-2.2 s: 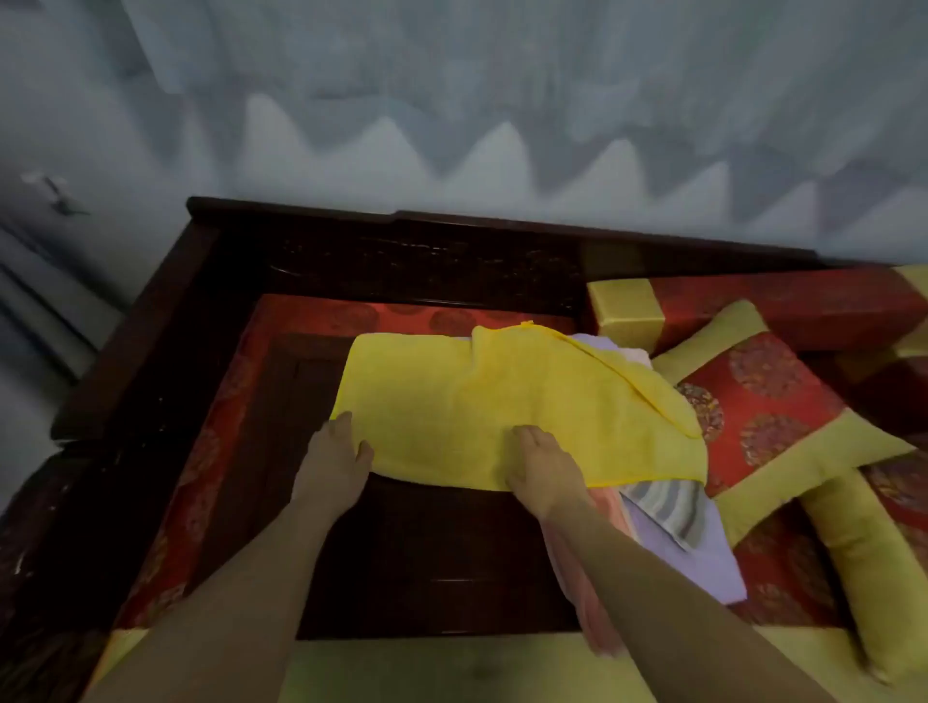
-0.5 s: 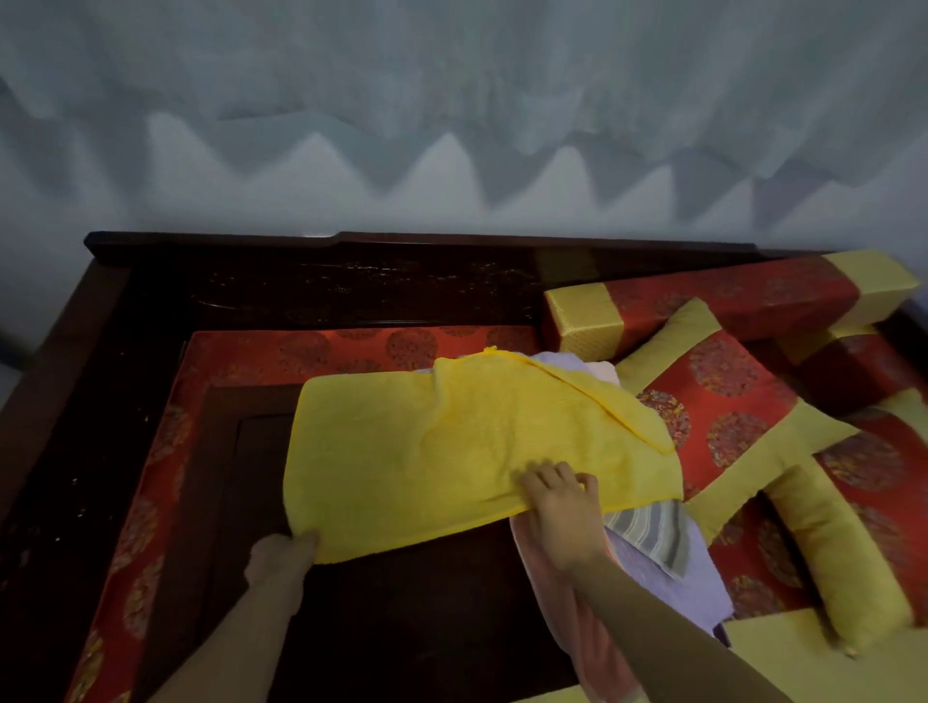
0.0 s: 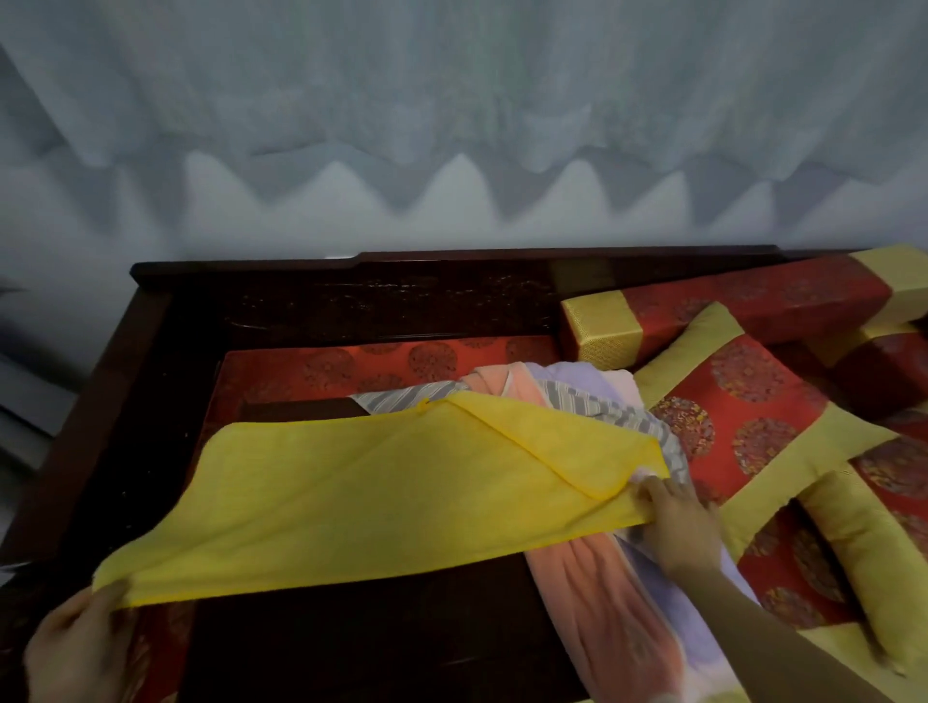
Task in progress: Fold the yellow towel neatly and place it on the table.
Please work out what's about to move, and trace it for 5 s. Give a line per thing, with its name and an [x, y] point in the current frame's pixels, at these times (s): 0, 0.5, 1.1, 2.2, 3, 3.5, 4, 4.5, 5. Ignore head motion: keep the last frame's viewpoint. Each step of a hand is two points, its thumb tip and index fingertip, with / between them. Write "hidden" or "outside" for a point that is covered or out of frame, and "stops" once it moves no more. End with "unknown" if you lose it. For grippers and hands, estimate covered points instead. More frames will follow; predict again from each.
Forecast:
yellow towel: [406, 493] [463, 485] [431, 468] [403, 511] [407, 523] [403, 529] [405, 525] [406, 520] [393, 500]
pink towel with white trim: [602, 594] [602, 594] [602, 594] [539, 526] [508, 481] stops
right hand: [641, 562]/[643, 513] [580, 479]/[556, 461] [468, 485]/[467, 473] [515, 435]/[507, 420] [528, 589]/[521, 574] [474, 574]/[467, 567] [471, 605]/[454, 584] [461, 459]/[456, 452] [467, 416]/[467, 409]

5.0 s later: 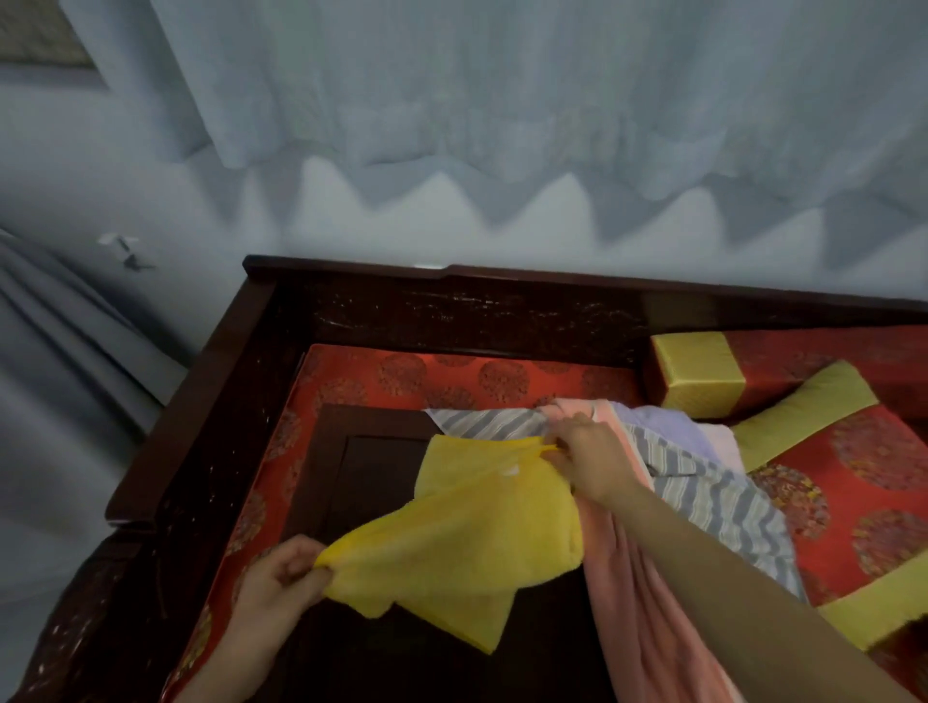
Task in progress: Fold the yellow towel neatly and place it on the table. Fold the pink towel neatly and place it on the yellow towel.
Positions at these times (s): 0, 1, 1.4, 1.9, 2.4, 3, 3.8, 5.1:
yellow towel: [464, 536] [447, 503] [451, 539] [449, 525] [434, 525] [404, 539] [370, 534] [322, 516]
pink towel with white trim: [631, 587] [631, 587] [631, 587] [631, 587] [631, 587] [631, 587] [615, 496] [692, 570]
left hand: [339, 578]/[338, 569] [280, 559]/[282, 558] [327, 548]/[336, 554] [363, 462]/[367, 458] [331, 471]/[318, 459] [296, 485]/[291, 494] [448, 491]/[444, 461] [452, 495]/[461, 500]
right hand: [547, 457]/[549, 449] [600, 517]/[622, 525] [553, 515]/[561, 525] [518, 454]/[520, 452] [517, 456]/[534, 449] [486, 484]/[495, 487] [597, 475]/[628, 461] [661, 487]/[662, 489]

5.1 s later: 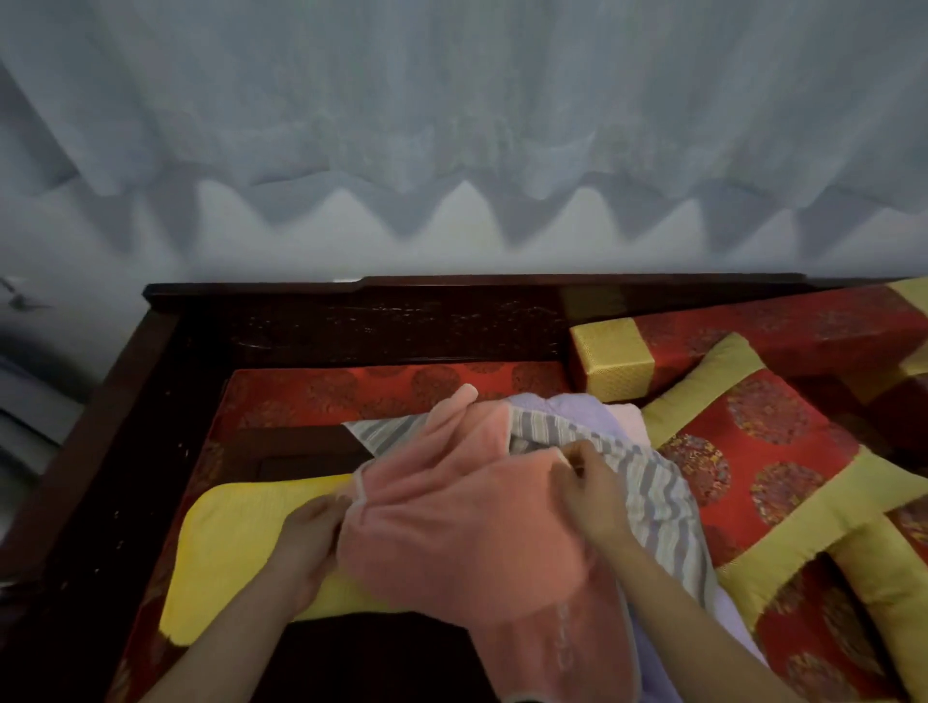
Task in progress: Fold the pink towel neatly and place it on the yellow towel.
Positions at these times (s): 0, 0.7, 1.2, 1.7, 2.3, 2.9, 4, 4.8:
pink towel with white trim: [478, 536] [431, 576] [413, 558] [404, 569] [399, 565] [367, 590] [360, 562] [346, 549]
left hand: [352, 502]/[364, 506] [303, 639]/[299, 658] [358, 484]/[337, 495] [326, 552]/[334, 542] [342, 491]/[335, 502] [298, 513]/[311, 499] [192, 551]/[209, 560] [216, 570]/[200, 556]
right hand: [556, 467]/[556, 469] [503, 689]/[504, 691] [507, 527]/[500, 516] [527, 555]/[488, 530] [490, 570]/[487, 563] [308, 488]/[309, 486] [409, 533]/[415, 525] [322, 425]/[321, 430]

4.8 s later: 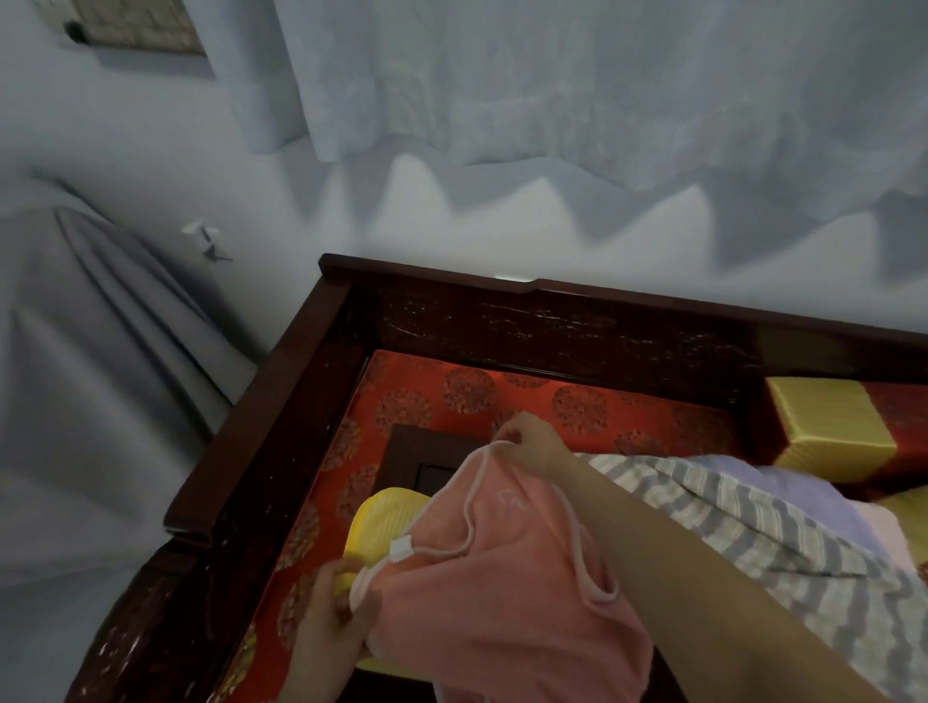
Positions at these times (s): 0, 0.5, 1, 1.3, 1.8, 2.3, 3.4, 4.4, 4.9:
pink towel with white trim: [500, 594] [494, 591] [519, 548] [587, 446] [660, 513] [601, 587] [564, 543] [467, 610] [466, 597]
left hand: [386, 596]/[370, 572] [367, 580]/[365, 563] [365, 495]/[378, 493] [423, 300]/[455, 272] [491, 555]/[489, 528] [486, 569]/[491, 581] [501, 484]/[489, 468] [362, 544]/[354, 516] [380, 508]/[358, 477]
right hand: [496, 447]/[492, 450] [498, 456]/[486, 444] [663, 382]/[676, 402] [893, 298]/[897, 322] outside [806, 642]/[814, 669] [679, 515]/[688, 504] [592, 602]/[605, 587] [647, 583]/[656, 575]

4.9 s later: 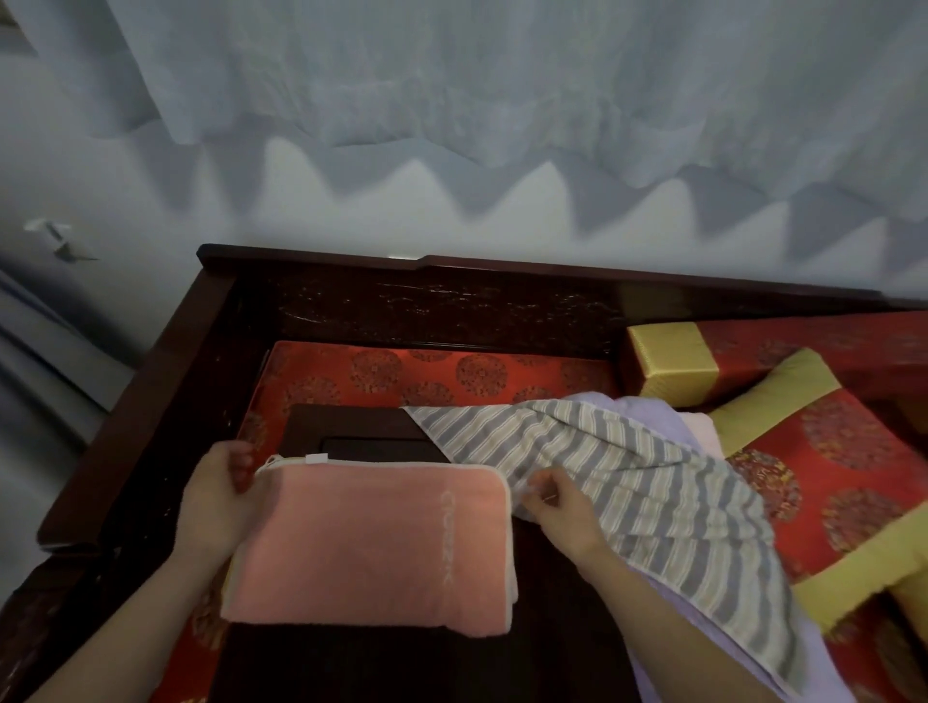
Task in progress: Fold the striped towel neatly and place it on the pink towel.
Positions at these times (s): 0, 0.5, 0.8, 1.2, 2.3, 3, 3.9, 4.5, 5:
pink towel with white trim: [374, 545] [349, 534] stops
gray and white striped towel: [638, 493] [638, 493] [645, 484] [665, 479] [560, 510] [556, 516] [518, 420] [559, 535] [555, 546]
left hand: [275, 475]/[251, 451] [474, 442]/[430, 437] [478, 431]/[477, 436] [530, 385]/[534, 383] [525, 540]/[496, 460] [497, 428]/[488, 378] [367, 340]/[384, 328] [525, 424]/[538, 414] [544, 449]/[550, 442]
right hand: [522, 497]/[529, 490] [622, 542]/[632, 529] [622, 572]/[630, 533] [623, 570]/[634, 521] [663, 557]/[646, 514] [673, 573]/[681, 572] [666, 440]/[671, 443] [604, 424]/[605, 427] [564, 445]/[554, 406]

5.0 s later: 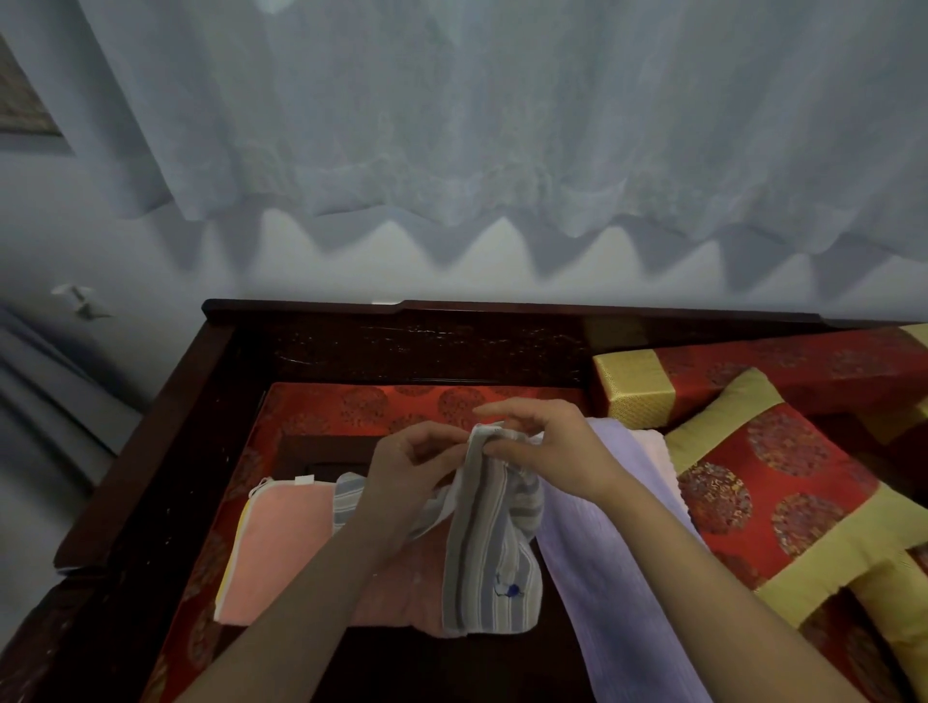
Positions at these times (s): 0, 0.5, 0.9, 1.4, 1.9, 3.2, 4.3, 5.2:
gray and white striped towel: [486, 533] [487, 480] [550, 399] [453, 378] [472, 418] [478, 550] [466, 542] [462, 545]
left hand: [468, 450]/[472, 444] [481, 470]/[454, 427] [442, 471]/[434, 470] [349, 299]/[339, 284] [366, 394]/[357, 391] [458, 450]/[439, 453] [405, 694]/[417, 652] [368, 488]/[366, 495]
right hand: [482, 445]/[474, 415] [499, 356]/[516, 350] [598, 235]/[611, 236] [623, 301]/[611, 300] [612, 335]/[609, 349] [574, 579]/[596, 586] [605, 552]/[623, 568] [564, 488]/[556, 501]

